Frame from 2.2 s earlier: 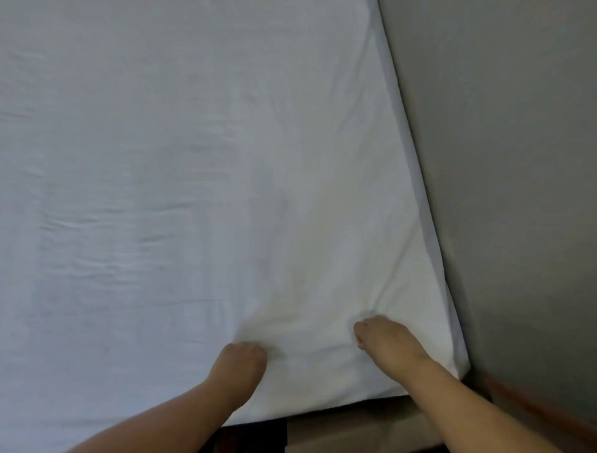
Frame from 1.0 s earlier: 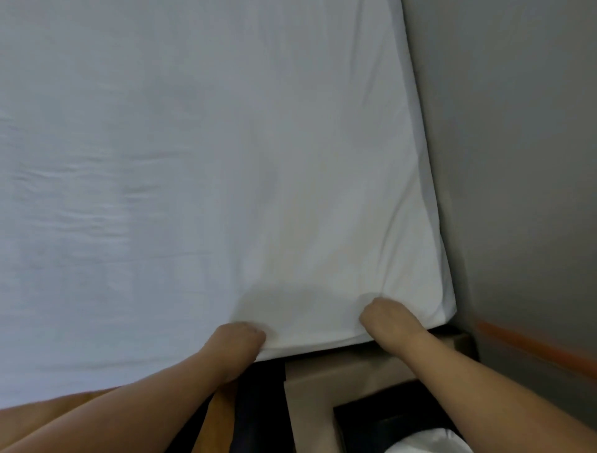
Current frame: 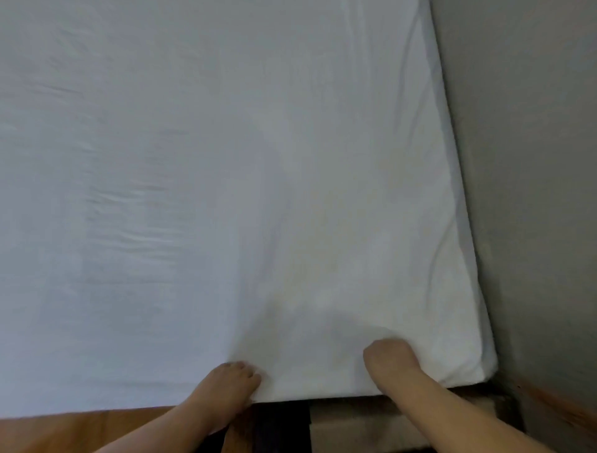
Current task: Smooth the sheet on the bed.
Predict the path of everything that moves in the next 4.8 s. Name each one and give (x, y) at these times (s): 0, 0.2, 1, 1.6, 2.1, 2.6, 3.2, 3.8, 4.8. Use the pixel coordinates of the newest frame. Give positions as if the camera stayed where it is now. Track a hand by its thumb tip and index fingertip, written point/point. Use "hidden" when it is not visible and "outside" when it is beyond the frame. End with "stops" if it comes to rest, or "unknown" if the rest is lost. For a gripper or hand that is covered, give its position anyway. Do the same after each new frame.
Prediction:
white bed sheet: (229, 201) (219, 210) (169, 214) (168, 212) (157, 208) (121, 226) (97, 237) (99, 224) outside
left hand: (236, 436)/(239, 412) (206, 430)/(219, 387) (119, 400)/(132, 390) (121, 400)/(143, 382) (58, 400)/(82, 363) outside/(18, 389) outside outside/(16, 403) outside
right hand: (381, 362)/(379, 365) (297, 361)/(298, 348) (258, 429)/(253, 420) (250, 393)/(244, 400) (173, 430)/(171, 404) (153, 442)/(140, 426) (155, 406)/(145, 408) (153, 400)/(149, 404) outside/(19, 424)

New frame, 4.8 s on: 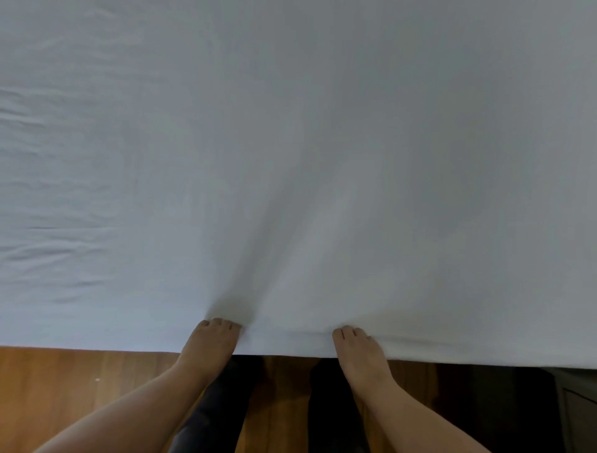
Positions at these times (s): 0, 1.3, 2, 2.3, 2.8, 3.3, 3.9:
white bed sheet: (298, 177) (280, 154) (252, 168) (250, 165) (200, 167) (201, 159) (170, 167)
left hand: (207, 369)/(222, 350) (160, 374)/(181, 352) (169, 348)/(182, 342) (150, 370)/(165, 354) (73, 373)/(88, 360) (88, 345)/(109, 342) (26, 370)/(49, 346)
right hand: (350, 390)/(344, 361) (288, 348)/(284, 332) (277, 396)/(271, 379) (273, 394)/(265, 376) (210, 379)/(197, 361) (203, 341)/(207, 339) (156, 338)/(156, 342)

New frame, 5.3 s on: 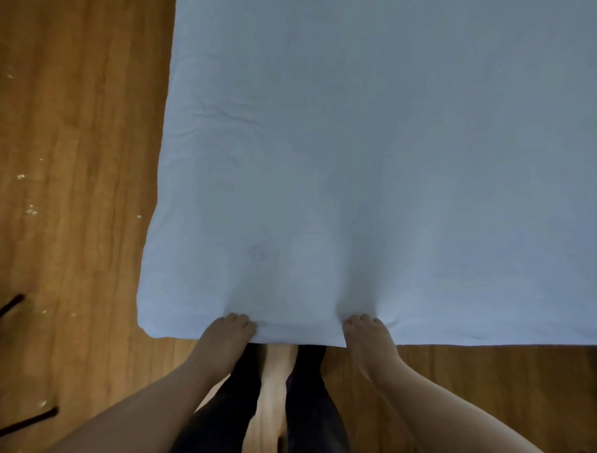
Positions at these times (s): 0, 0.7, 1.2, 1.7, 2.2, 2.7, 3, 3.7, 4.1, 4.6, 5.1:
white bed sheet: (382, 173) (347, 174) (349, 180) (353, 175) (355, 176) (357, 170) (355, 155) (323, 98) (323, 98) (296, 78) (293, 78)
left hand: (230, 361)/(244, 348) (123, 355)/(140, 350) (124, 347)/(144, 352) (127, 356)/(143, 354) (149, 311)/(138, 325) (139, 319)/(133, 334) (137, 317)/(135, 329) (69, 222)/(66, 223) (113, 167)/(137, 155) (158, 108)/(168, 121) (145, 78)/(151, 94)
right hand: (361, 333)/(349, 326) (264, 353)/(257, 338) (267, 337)/(259, 341) (270, 339)/(262, 338) (288, 338)/(281, 333) (289, 336)/(282, 339) (250, 331)/(251, 327) (137, 261)/(158, 262) (136, 226)/(162, 225) (140, 234)/(141, 236) (151, 227)/(153, 231)

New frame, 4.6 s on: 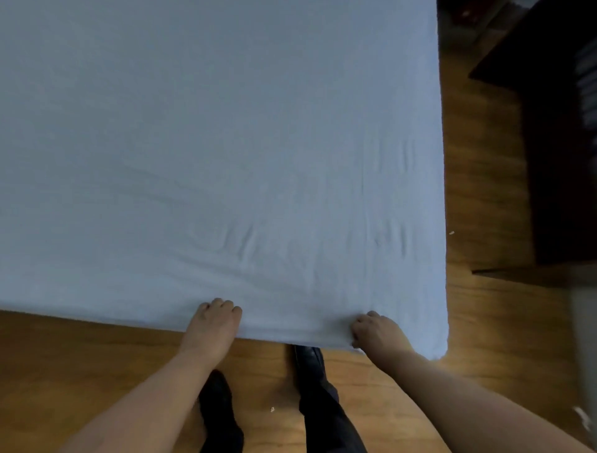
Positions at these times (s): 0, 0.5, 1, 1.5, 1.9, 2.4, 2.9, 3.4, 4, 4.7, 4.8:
white bed sheet: (224, 168) (222, 171) (226, 159) (204, 150) (170, 149) (162, 146) (151, 139) (98, 141) (54, 134) (66, 140) (65, 140)
left hand: (219, 326)/(233, 318) (174, 343)/(200, 334) (200, 337)/(213, 338) (154, 343)/(170, 317) (95, 329)/(104, 301) (64, 335)/(84, 328) (53, 330)/(67, 314) outside outside outside outside
right hand: (358, 350)/(362, 347) (354, 335)/(356, 335) (372, 364)/(359, 360) (286, 332)/(293, 320) (225, 344)/(228, 323) (244, 355)/(228, 347) (227, 323)/(220, 321) (82, 310)/(87, 294) (91, 300)/(75, 305) (80, 299)/(70, 304) (78, 299)/(69, 305)

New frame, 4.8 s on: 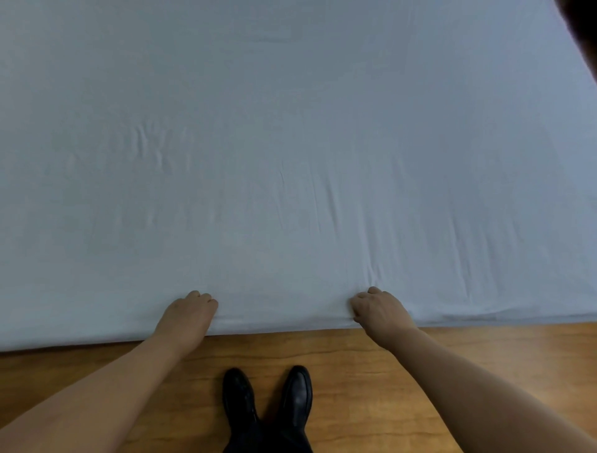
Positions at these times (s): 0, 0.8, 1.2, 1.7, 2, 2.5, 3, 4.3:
white bed sheet: (294, 168) (291, 175) (282, 168) (248, 161) (204, 173) (160, 178) (157, 182) (11, 190)
left hand: (196, 315)/(210, 315) (185, 324)/(201, 320) (189, 329)/(206, 330) (178, 327)/(179, 310) (103, 338)/(98, 291) (49, 353)/(45, 340) (28, 373)/(28, 372) outside
right hand: (358, 308)/(359, 314) (366, 313)/(359, 317) (377, 344)/(362, 340) (327, 313)/(320, 308) (215, 332)/(213, 310) (210, 329)/(199, 332) (214, 351)/(191, 350) (47, 334)/(54, 331)

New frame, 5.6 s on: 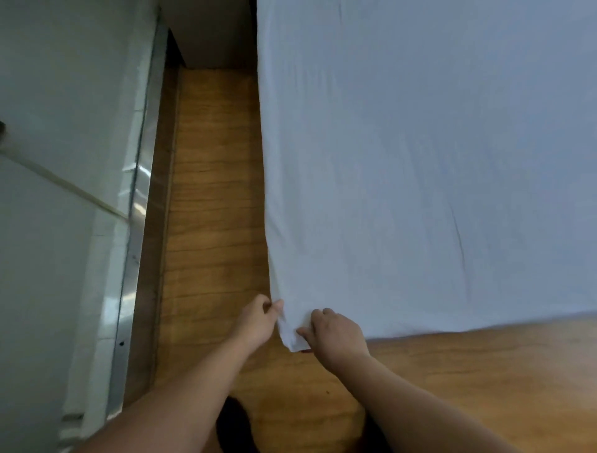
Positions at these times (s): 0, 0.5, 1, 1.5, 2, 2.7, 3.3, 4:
white bed sheet: (429, 163) (412, 161) (403, 138) (398, 139) (403, 140) (394, 111) (376, 115) (375, 103)
left hand: (279, 296)/(274, 307) (253, 275)/(270, 247) (254, 223)/(267, 227) (263, 212)/(269, 217) (243, 211)/(252, 217) (277, 138)/(261, 145) (263, 120)/(255, 127) (266, 85)/(261, 94)
right hand: (299, 322)/(314, 326) (276, 318)/(295, 308) (266, 320)/(286, 312) (261, 331)/(272, 320) (262, 335)/(270, 323) (280, 209)/(261, 214) (265, 207)/(257, 201) (269, 157)/(259, 148)

